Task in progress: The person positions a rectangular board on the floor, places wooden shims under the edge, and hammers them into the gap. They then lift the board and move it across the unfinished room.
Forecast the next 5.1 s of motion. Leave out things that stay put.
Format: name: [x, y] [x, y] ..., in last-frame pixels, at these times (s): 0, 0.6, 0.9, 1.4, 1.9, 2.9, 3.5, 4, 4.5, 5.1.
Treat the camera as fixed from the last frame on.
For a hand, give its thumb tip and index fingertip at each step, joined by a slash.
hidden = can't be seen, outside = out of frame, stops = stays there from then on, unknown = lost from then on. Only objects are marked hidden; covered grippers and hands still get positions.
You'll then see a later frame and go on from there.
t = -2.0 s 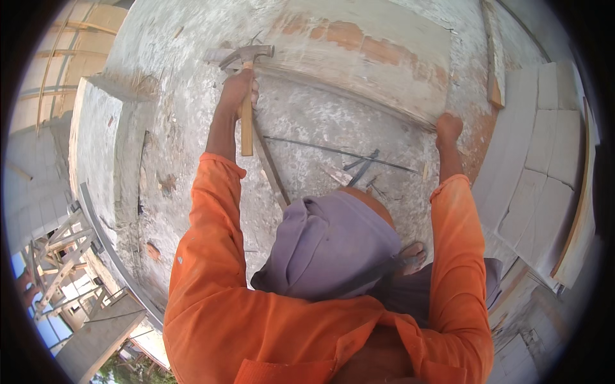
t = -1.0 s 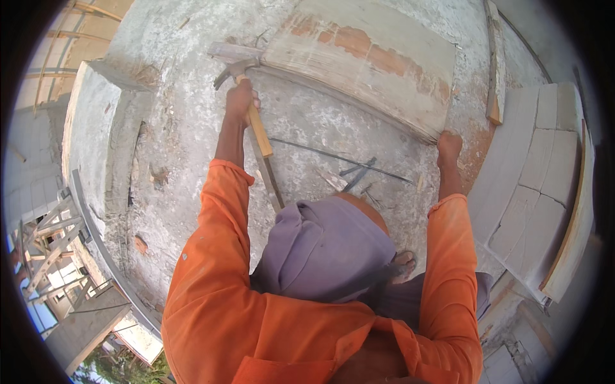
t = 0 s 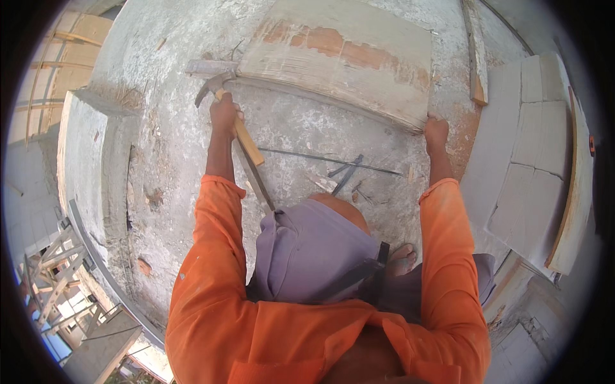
claw hammer with wooden handle: [229, 110] [221, 112] [221, 111] [222, 114] [226, 113] [217, 109] [212, 108] [210, 106] stops
rectangular plywood board: [341, 53] [346, 55] [351, 56] [349, 57] [349, 56] [359, 57] stops
left hand: [230, 94]/[234, 102] [223, 95]/[228, 104] [223, 96]/[227, 103] [224, 97]/[226, 101] [228, 93]/[230, 99] [221, 93]/[224, 100] [216, 91]/[218, 99] stops
right hand: [431, 118]/[428, 116] [458, 113]/[452, 115] [425, 90]/[421, 103] [415, 82]/[416, 99] [418, 83]/[420, 99] [419, 89]/[417, 101] [408, 89]/[403, 95] stops

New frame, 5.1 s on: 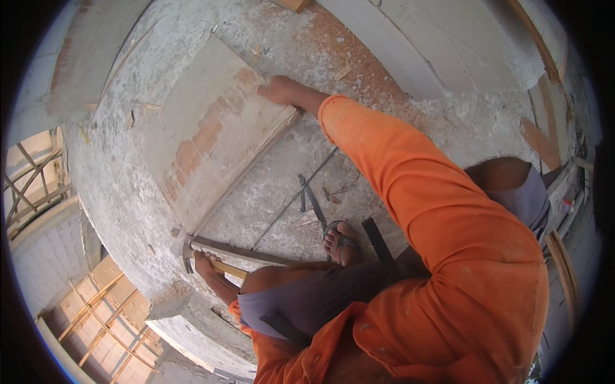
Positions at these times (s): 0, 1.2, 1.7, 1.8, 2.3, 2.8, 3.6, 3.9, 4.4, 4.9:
claw hammer with wooden handle: [205, 261] [205, 251] [205, 250] [204, 251] [229, 206] [230, 205] [233, 210] [232, 207] [242, 163] [233, 148]
rectangular plywood board: [209, 130] [212, 128] [212, 126] [209, 130] [204, 141] stops
left hand: [196, 249]/[203, 252] [198, 240]/[204, 242] [198, 240]/[202, 242] [200, 236]/[203, 238] [234, 200]/[226, 202] [235, 198]/[227, 202] [246, 212]/[250, 215] [240, 209]/[249, 214] [247, 178]/[249, 176] [240, 161]/[239, 160]
right hand: [256, 91]/[273, 90] [259, 90]/[275, 88] [261, 88]/[274, 85] [271, 82]/[278, 78] [327, 90]/[323, 91] [299, 79]/[293, 75] [290, 106]/[285, 105] [289, 108]/[286, 106] [288, 111]/[285, 108] [284, 94]/[280, 86]

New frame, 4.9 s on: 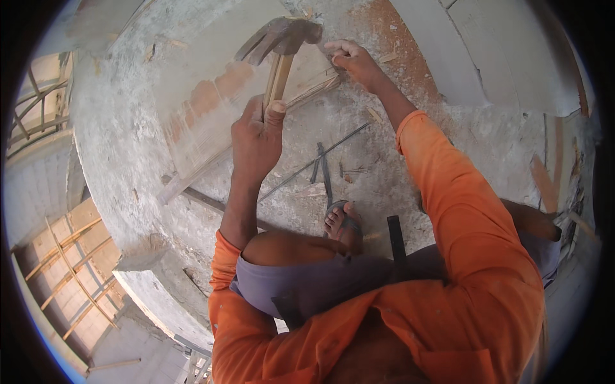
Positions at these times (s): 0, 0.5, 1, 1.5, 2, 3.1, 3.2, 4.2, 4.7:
claw hammer with wooden handle: [275, 86] [284, 81] [294, 88] [298, 93] [288, 83] [296, 118] [289, 132] [287, 196] [289, 196]
left hand: [282, 100]/[274, 103] [280, 99]/[274, 100] [294, 104]/[280, 108] [301, 109]/[288, 113] [291, 100]/[282, 102] [298, 136]/[287, 148] [293, 146]/[286, 159] [296, 206]/[301, 213] [299, 204]/[305, 206]
right hand: [329, 58]/[326, 51] [302, 46]/[307, 47] [301, 45]/[306, 45] [301, 42]/[310, 42] [301, 42]/[306, 44] [308, 40]/[309, 37] [305, 40]/[306, 37] [340, 169]/[339, 159] [340, 161]/[340, 151]

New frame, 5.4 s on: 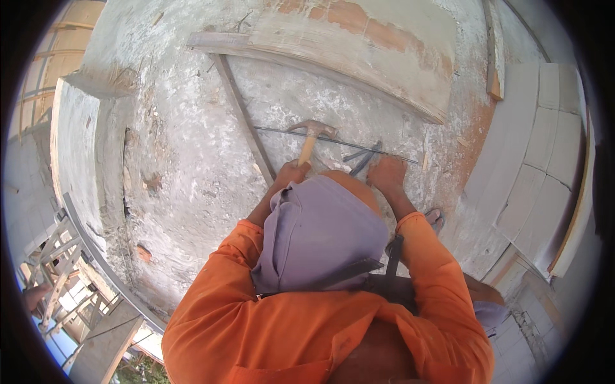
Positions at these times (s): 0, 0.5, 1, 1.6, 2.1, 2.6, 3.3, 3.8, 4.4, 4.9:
claw hammer with wooden handle: [307, 151] [304, 156] [291, 135] [249, 181] [248, 190] [249, 182] [242, 179] [234, 181] [250, 182] [239, 186]
left hand: [307, 163]/[307, 170] [307, 169]/[306, 173] [302, 153]/[297, 158] [264, 187]/[264, 194] [259, 201]/[257, 207] [258, 195]/[252, 201] [254, 191]/[248, 195] [249, 187]/[243, 193] [258, 194]/[252, 199] [255, 196]/[251, 202]
right hand: [374, 165]/[383, 162] [391, 79]/[390, 80] [389, 50]/[388, 48] [305, 124]/[306, 124] [271, 155]/[271, 158] [269, 147]/[272, 146] stops

